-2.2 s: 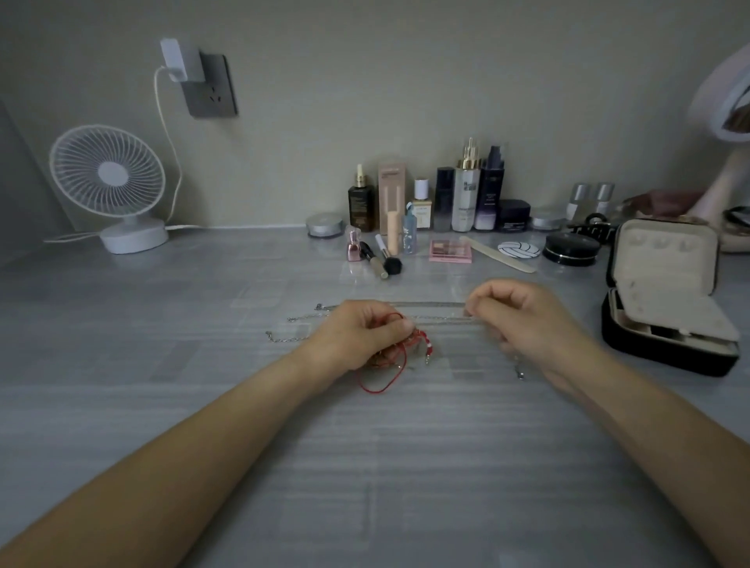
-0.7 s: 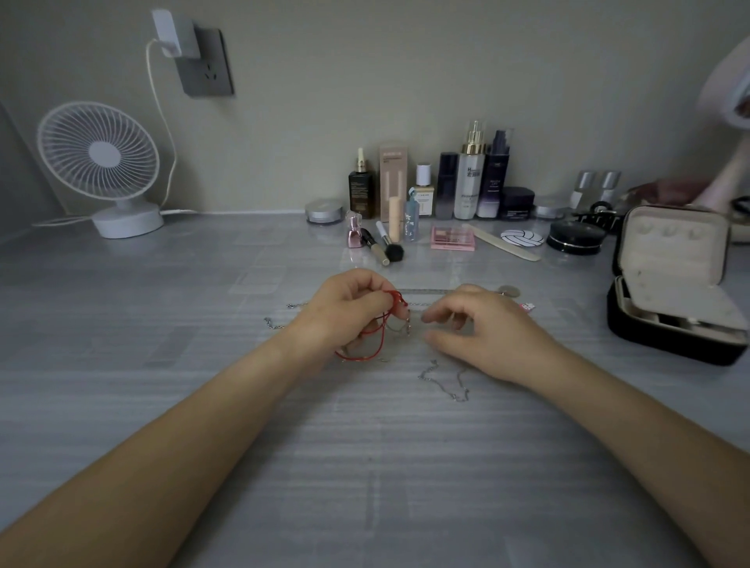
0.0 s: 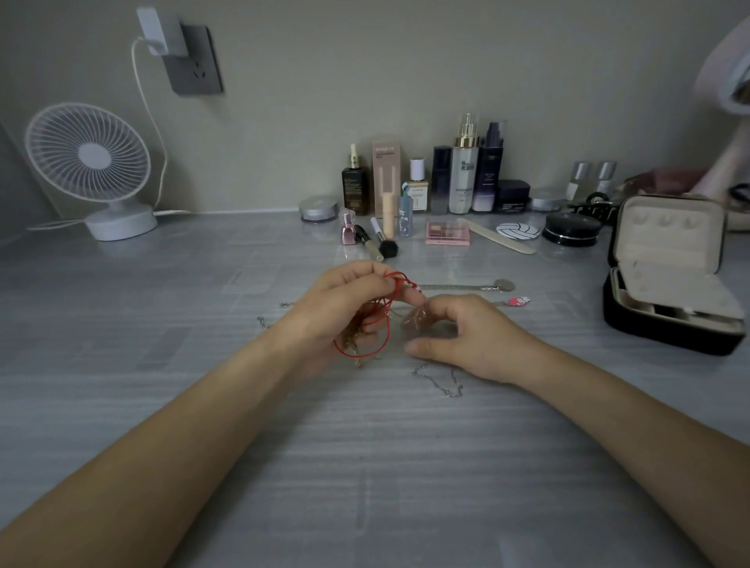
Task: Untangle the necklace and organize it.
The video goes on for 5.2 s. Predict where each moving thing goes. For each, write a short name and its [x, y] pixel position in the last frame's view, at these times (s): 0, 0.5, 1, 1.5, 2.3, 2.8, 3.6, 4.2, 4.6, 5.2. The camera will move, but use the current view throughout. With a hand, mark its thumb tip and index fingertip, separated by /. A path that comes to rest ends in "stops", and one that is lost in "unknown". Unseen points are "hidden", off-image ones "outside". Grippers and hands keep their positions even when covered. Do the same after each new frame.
thin silver chain necklace: [439, 379] [439, 379] [439, 379] [442, 375] [457, 356] [456, 340] [447, 350] [464, 307] [459, 257] [427, 232]
red string cord: [373, 316] [364, 318] [367, 315] [354, 336] [348, 356] stops
gold pendant necklace: [355, 338] [347, 342] [383, 322] [383, 322] [343, 341] [312, 356] stops
left hand: [393, 286]/[403, 290] [377, 289]/[383, 293] [373, 307]/[372, 310] [370, 323]/[350, 332] [457, 289]/[457, 283] [471, 280]/[468, 291] [440, 252]/[450, 267] [449, 275]/[459, 290] [408, 247]/[416, 254] [337, 236]/[340, 241]
right hand: [401, 347]/[398, 327] [437, 272]/[434, 291] [424, 313]/[414, 315] [492, 336]/[483, 325] [476, 286]/[462, 274] [470, 279]/[472, 280] [455, 290]/[460, 292] [513, 246]/[509, 251] [522, 238]/[524, 241] [514, 230]/[513, 231]

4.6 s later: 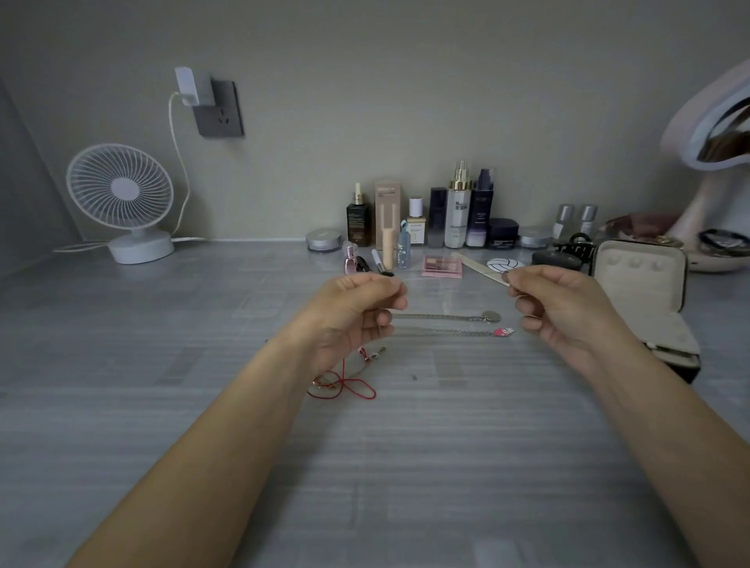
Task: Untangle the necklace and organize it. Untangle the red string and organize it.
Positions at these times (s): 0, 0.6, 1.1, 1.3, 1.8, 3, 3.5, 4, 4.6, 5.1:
thin silver chain necklace: [445, 293] [418, 270] [398, 291] [397, 298] [392, 303] [361, 302] stops
red string cord: [346, 379] [346, 379] [346, 379] [346, 379] [346, 379] [368, 368] [382, 375] [370, 369] [376, 372] [370, 366]
gold pendant necklace: [322, 382] [322, 382] [322, 382] [322, 382] [322, 382] [330, 376] [353, 365] [360, 353] [374, 355] [370, 348]
left hand: [403, 283]/[408, 290] [341, 270]/[343, 275] [339, 287]/[334, 294] [343, 297]/[337, 302] [327, 295]/[326, 294] [336, 371]/[337, 365] [361, 349]/[358, 336] [366, 332]/[365, 315] [382, 344]/[383, 345] [369, 335]/[372, 332]
right hand: [503, 277]/[503, 280] [496, 269]/[495, 271] [459, 291]/[457, 295] [456, 295]/[456, 299] [462, 294]/[462, 299] [388, 354]/[390, 353] [352, 372]/[352, 353] [360, 345]/[365, 336] [382, 311]/[382, 301] [385, 314]/[377, 302]

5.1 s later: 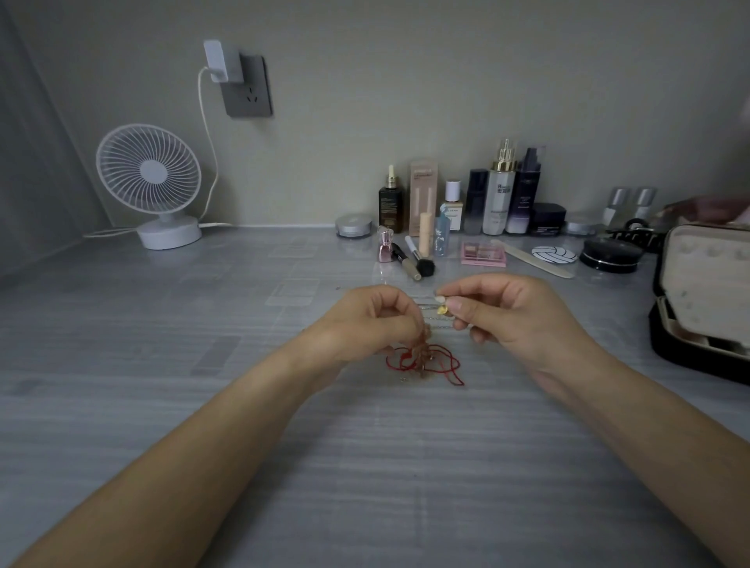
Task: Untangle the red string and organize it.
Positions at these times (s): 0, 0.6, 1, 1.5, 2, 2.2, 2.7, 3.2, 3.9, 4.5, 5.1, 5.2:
red string cord: [425, 362] [429, 364] [427, 366] [426, 364] [422, 368] [417, 360] [404, 348] [417, 379] stops
gold pendant necklace: [428, 342] [433, 346] [432, 342] [441, 326] [449, 327] [465, 317] [458, 303] [451, 355] [446, 350] [463, 345] [441, 346] [444, 347]
left hand: [421, 327]/[426, 324] [426, 306]/[435, 316] [434, 315]/[437, 316] [441, 338]/[436, 330] [439, 328]/[444, 343] [429, 344]/[439, 344] [393, 302]/[407, 307] [405, 326]/[406, 339] [398, 275]/[400, 302] [446, 325]/[448, 328] [435, 309]/[435, 314] [440, 312]/[439, 319]
right hand: [441, 305]/[434, 291] [440, 306]/[433, 297] [447, 294]/[442, 288] [457, 286]/[452, 281] [471, 277]/[466, 272] [489, 265]/[483, 256] [507, 256]/[505, 253] [488, 324]/[493, 333] [453, 338]/[448, 341] [461, 313]/[457, 303] [447, 325]/[448, 314] [436, 333]/[437, 328]

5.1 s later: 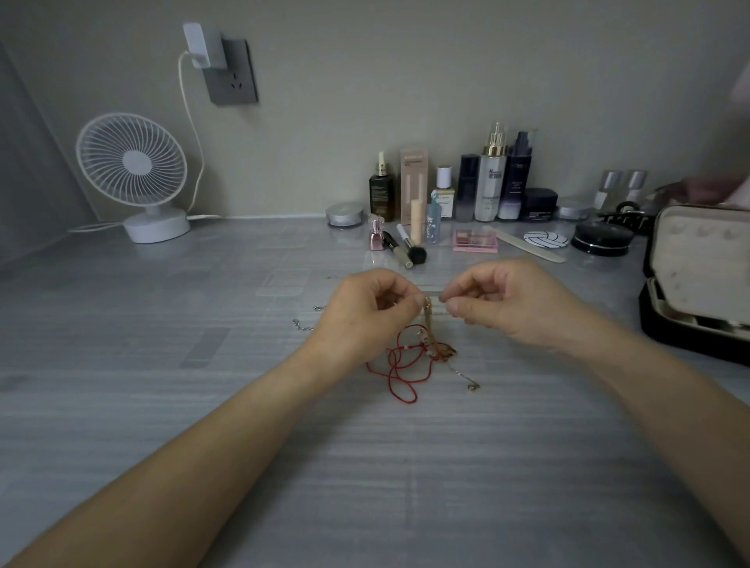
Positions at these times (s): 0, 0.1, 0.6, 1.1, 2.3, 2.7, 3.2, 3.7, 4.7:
red string cord: [405, 364] [405, 364] [405, 364] [405, 364] [404, 352] [404, 349] [414, 356] [408, 350] [436, 359]
gold pendant necklace: [432, 333] [435, 333] [440, 333] [441, 341] [441, 354] [443, 348] [451, 325] [439, 318] [463, 309]
left hand: [425, 295]/[424, 300] [429, 297]/[429, 305] [424, 310]/[426, 311] [414, 306]/[410, 312] [408, 317]/[418, 313] [404, 316]/[412, 311] [440, 315]/[447, 308] [414, 285]/[428, 298] [453, 325]/[458, 305]
right hand: [437, 310]/[438, 299] [426, 319]/[427, 314] [441, 308]/[443, 307] [452, 306]/[457, 310] [429, 345]/[417, 339] [440, 344]/[443, 337] [449, 290]/[448, 282] [458, 280]/[452, 272] [475, 241]/[470, 244]

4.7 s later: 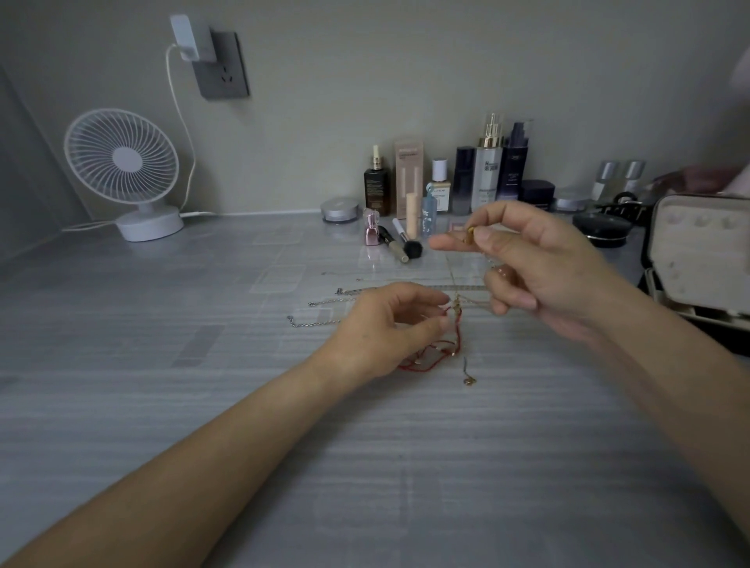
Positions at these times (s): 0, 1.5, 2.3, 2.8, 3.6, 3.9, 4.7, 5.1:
red string cord: [431, 354] [399, 353] stops
gold pendant necklace: [458, 302] [440, 337] [445, 344] [429, 331] [451, 326] [440, 321] [422, 320] [434, 319]
left hand: [449, 319]/[453, 298] [422, 291]/[433, 323] [420, 315]/[425, 323] [420, 304]/[423, 313] [421, 296]/[425, 302] [425, 294]/[432, 305] [412, 288]/[415, 313] [412, 287]/[414, 311]
right hand: [469, 233]/[464, 236] [469, 320]/[460, 313] [446, 312]/[444, 325] [441, 309]/[423, 306] [450, 289]/[452, 292] [433, 301]/[429, 300] [434, 312]/[437, 314] [434, 297]/[437, 302]

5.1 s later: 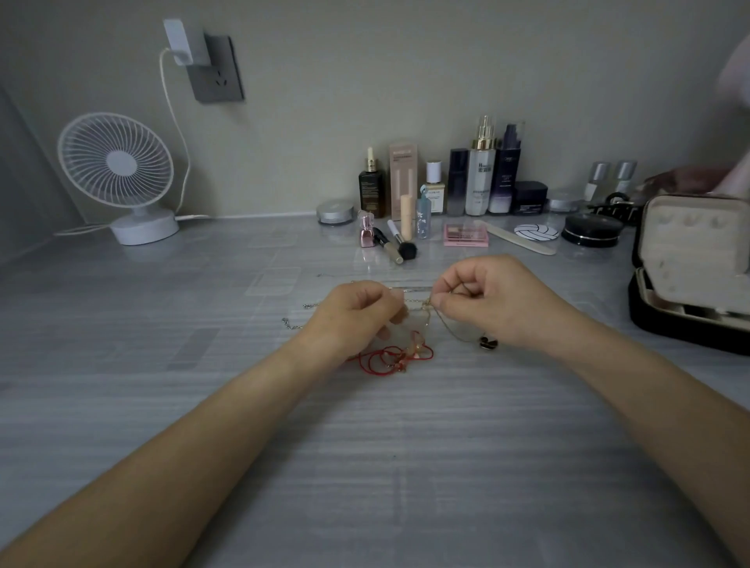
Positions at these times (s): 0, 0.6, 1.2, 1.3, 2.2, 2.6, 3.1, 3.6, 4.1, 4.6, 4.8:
gold pendant necklace: [428, 320] [428, 322] [439, 323] [438, 322] [429, 321] [436, 311] [441, 312] [442, 320] [432, 315] [440, 328] [437, 325]
left hand: [405, 288]/[407, 312] [417, 308]/[424, 311] [401, 309]/[406, 305] [415, 309]/[416, 311] [413, 316]/[421, 316] [401, 308]/[402, 315] [404, 317]/[415, 315] [433, 302]/[439, 302] [409, 300]/[409, 312] [440, 305]/[437, 298] [430, 299]/[432, 304]
right hand: [427, 298]/[430, 303] [428, 303]/[430, 307] [432, 300]/[436, 301] [431, 302]/[433, 304] [429, 306]/[431, 308] [435, 299]/[437, 297] [438, 290]/[440, 290] [434, 294]/[435, 295] stops

